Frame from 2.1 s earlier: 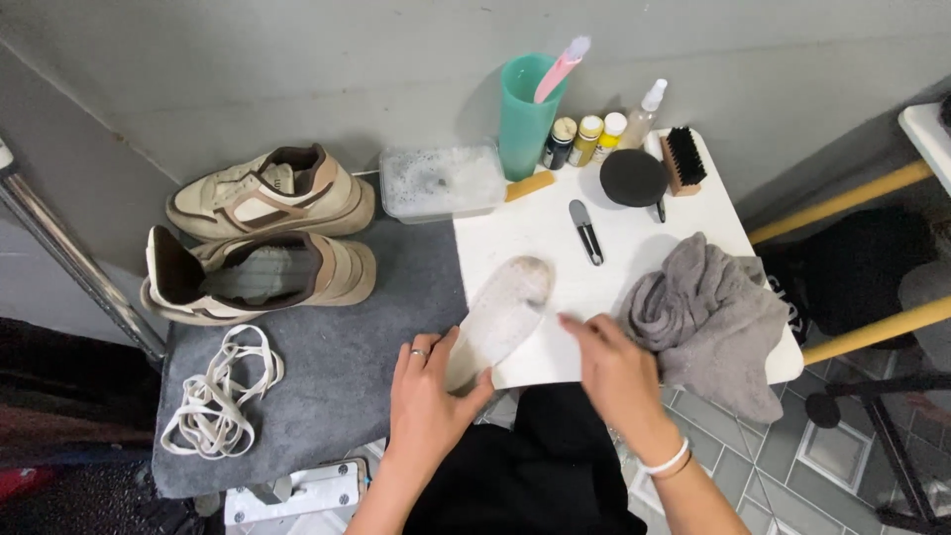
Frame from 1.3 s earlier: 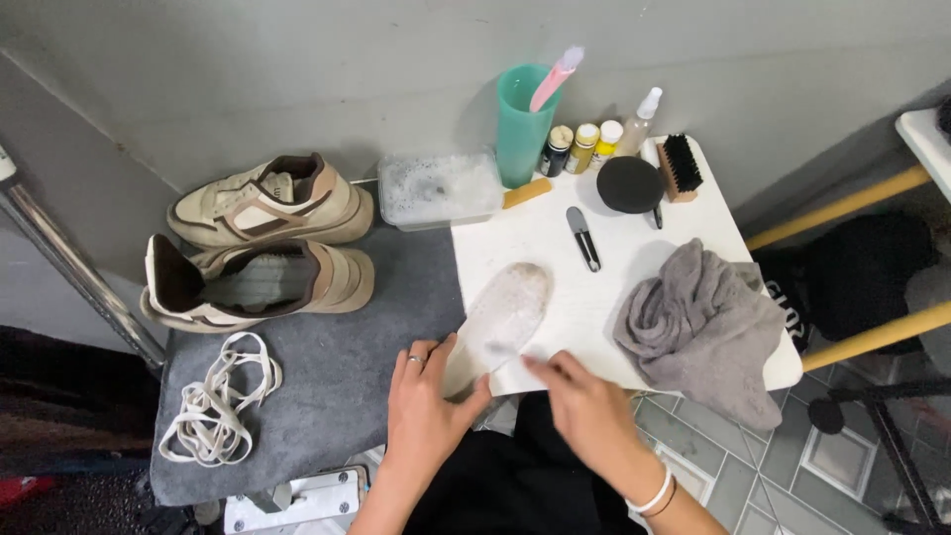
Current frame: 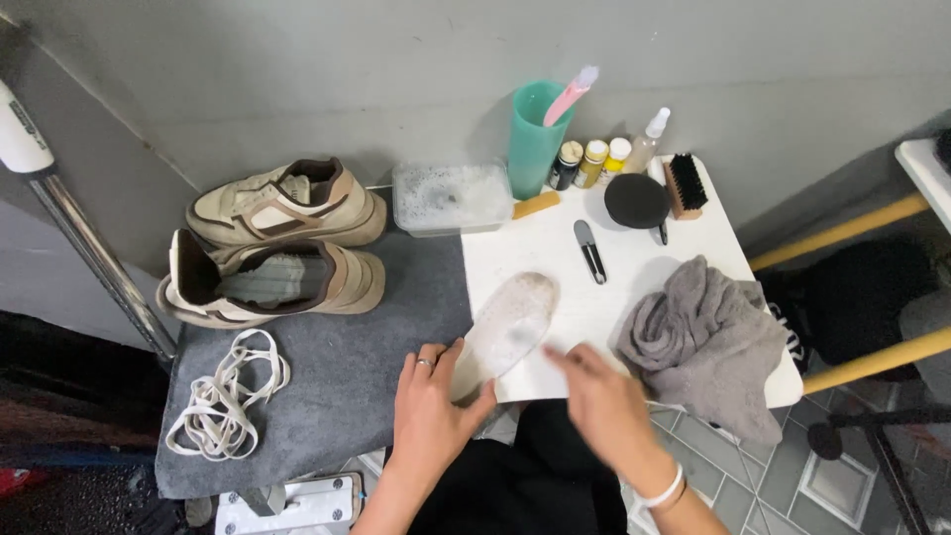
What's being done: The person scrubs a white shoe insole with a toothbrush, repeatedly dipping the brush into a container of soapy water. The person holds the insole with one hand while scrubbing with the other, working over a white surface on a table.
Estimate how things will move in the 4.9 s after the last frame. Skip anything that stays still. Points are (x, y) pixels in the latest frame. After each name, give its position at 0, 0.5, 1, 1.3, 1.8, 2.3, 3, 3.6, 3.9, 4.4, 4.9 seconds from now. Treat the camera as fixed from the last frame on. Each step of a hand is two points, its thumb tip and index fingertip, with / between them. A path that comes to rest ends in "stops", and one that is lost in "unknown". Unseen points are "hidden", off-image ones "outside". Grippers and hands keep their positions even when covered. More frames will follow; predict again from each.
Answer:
white toothbrush with dark bristles: (556, 355) (572, 347) (540, 374) (549, 364) (567, 347) (550, 364) (536, 367) (561, 342) (567, 331) (542, 353) (558, 324)
right hand: (572, 376)/(545, 349) (590, 363)/(563, 338) (561, 395)/(528, 368) (567, 386)/(537, 356) (590, 365)/(556, 339) (572, 388)/(539, 356) (561, 390)/(528, 359) (580, 361)/(551, 330) (587, 345)/(557, 321) (563, 369)/(532, 345) (577, 338)/(549, 314)

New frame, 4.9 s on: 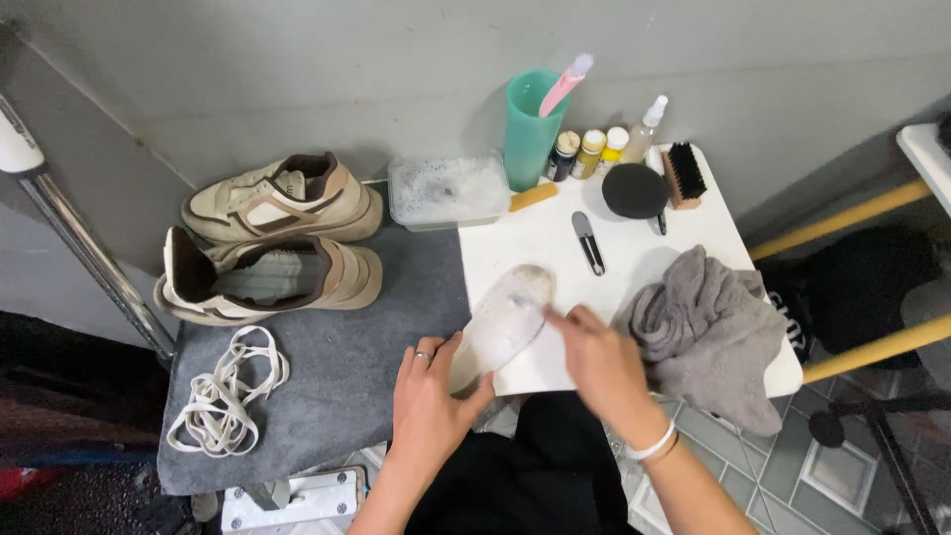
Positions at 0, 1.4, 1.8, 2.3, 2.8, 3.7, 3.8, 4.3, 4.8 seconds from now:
white toothbrush with dark bristles: (556, 318) (560, 312) (568, 305) (542, 350) (568, 323) (573, 329) (555, 342) (559, 311) (563, 262)
right hand: (575, 332)/(547, 308) (584, 322)/(550, 299) (583, 317)/(558, 297) (561, 364)/(533, 343) (585, 337)/(559, 315) (587, 342)/(563, 321) (568, 355)/(543, 335) (559, 317)/(556, 320) (566, 273)/(562, 261)

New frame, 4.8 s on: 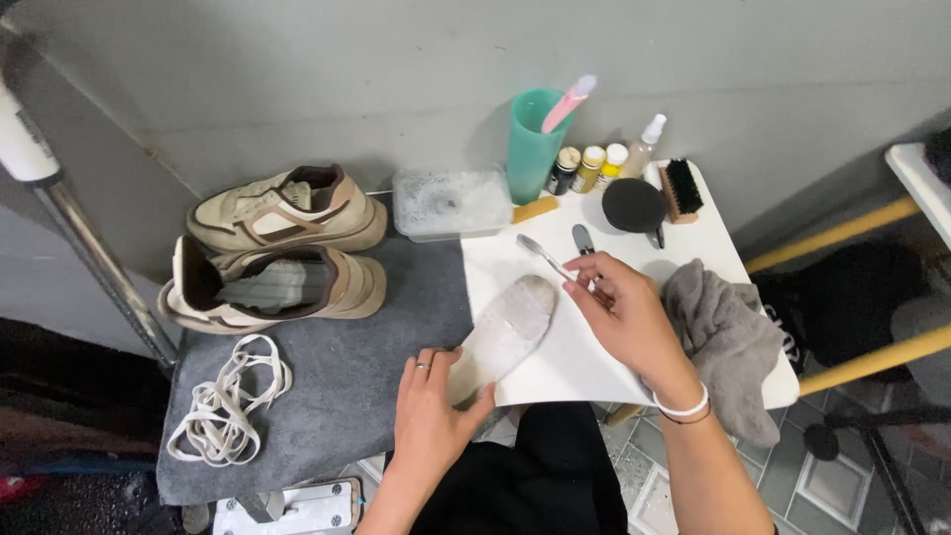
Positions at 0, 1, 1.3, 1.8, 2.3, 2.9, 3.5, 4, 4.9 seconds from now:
white toothbrush with dark bristles: (566, 275) (567, 357) (545, 384) (570, 331) (545, 374) (573, 327) (552, 351) (548, 331) (544, 248)
right hand: (569, 286)/(565, 274) (572, 376)/(565, 367) (553, 400)/(542, 388) (578, 344)/(570, 341) (553, 391)/(543, 387) (581, 341)/(571, 337) (557, 364)/(555, 370) (547, 345)/(537, 336) (553, 265)/(542, 246)

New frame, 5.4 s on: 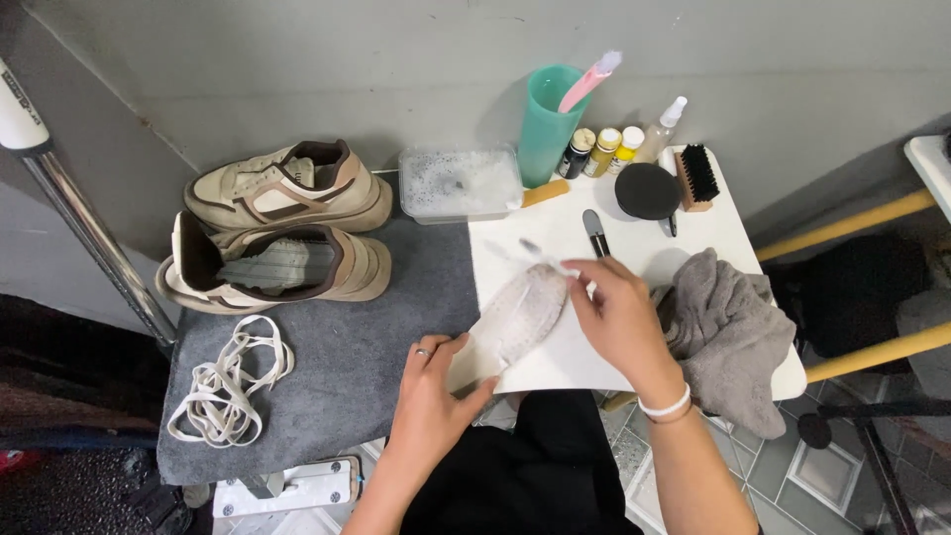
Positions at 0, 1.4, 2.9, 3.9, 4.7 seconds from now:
white toothbrush with dark bristles: (568, 270) (535, 381) (564, 274) (577, 297) (577, 305)
right hand: (571, 284)/(560, 265) (544, 395)/(528, 382) (572, 289)/(558, 266) (582, 314)/(571, 294) (580, 318)/(567, 305)

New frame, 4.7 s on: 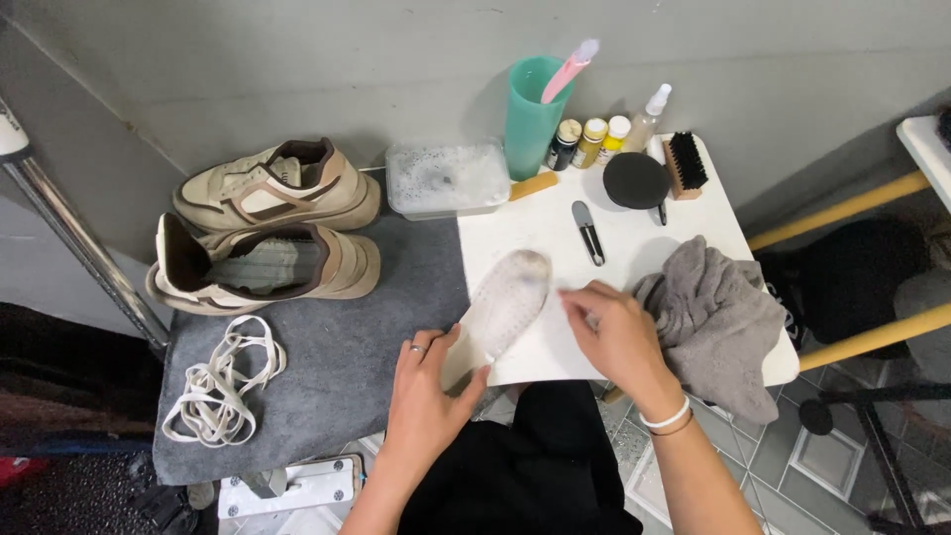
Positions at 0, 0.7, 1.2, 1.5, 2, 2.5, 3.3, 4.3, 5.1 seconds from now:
white shoe insole: (495, 320) (496, 319) (495, 319) (495, 318) (497, 319) (496, 319) (496, 320) (509, 333) (505, 323)
white toothbrush with dark bristles: (566, 296) (557, 290) (560, 292) (571, 283) (558, 288) (554, 282) (562, 275) (555, 306) (554, 335)
left hand: (484, 369)/(457, 328) (484, 369)/(455, 329) (486, 369)/(455, 328) (485, 368)/(454, 327) (485, 369)/(456, 327) (484, 368)/(455, 328) (484, 370)/(455, 330) (528, 404)/(480, 342) (513, 372)/(493, 348)
right hand: (569, 308)/(556, 296) (559, 304)/(550, 300) (560, 303)/(551, 303) (571, 294)/(564, 293) (557, 296)/(551, 301) (559, 295)/(551, 300) (568, 285)/(560, 291) (562, 325)/(552, 301) (561, 360)/(550, 335)

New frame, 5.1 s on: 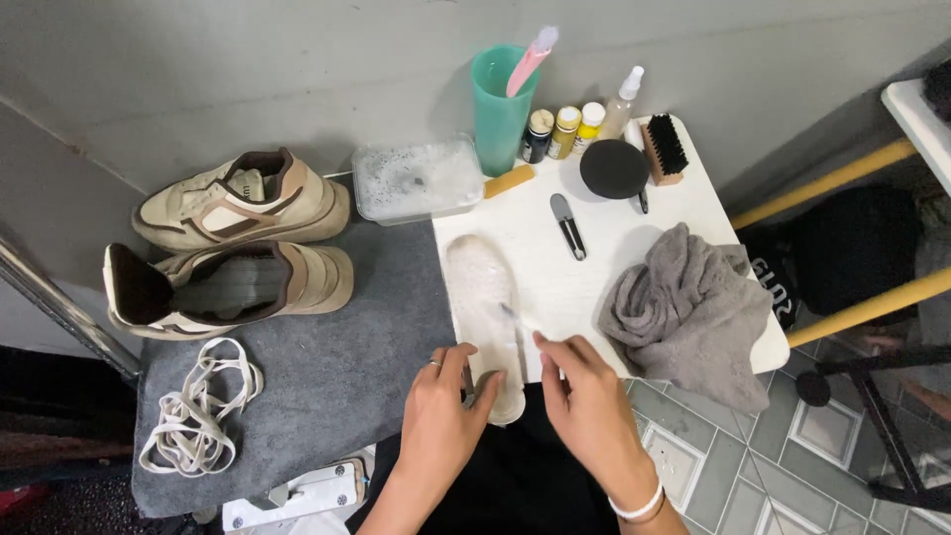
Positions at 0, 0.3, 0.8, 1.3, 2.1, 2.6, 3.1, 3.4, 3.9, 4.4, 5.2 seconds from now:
white toothbrush with dark bristles: (536, 337) (532, 336) (537, 330) (526, 313) (535, 329) (532, 320) (532, 309) (522, 278) (525, 267) (532, 276) (547, 301)
left hand: (498, 377)/(476, 354) (493, 379)/(498, 359) (495, 379)/(494, 352) (495, 381)/(496, 357) (493, 376)/(495, 360) (493, 377)/(494, 356) (493, 375)/(496, 360) (494, 375)/(496, 362) (492, 375)/(495, 355) (492, 375)/(494, 349) (494, 375)/(493, 346)
right hand: (545, 363)/(533, 337) (537, 360)/(527, 333) (541, 349)/(532, 331) (535, 330)/(522, 311) (545, 352)/(531, 327) (546, 344)/(530, 320) (543, 334)/(528, 305) (529, 292)/(517, 273) (535, 283)/(519, 262) (539, 294)/(529, 273) (553, 318)/(544, 299)

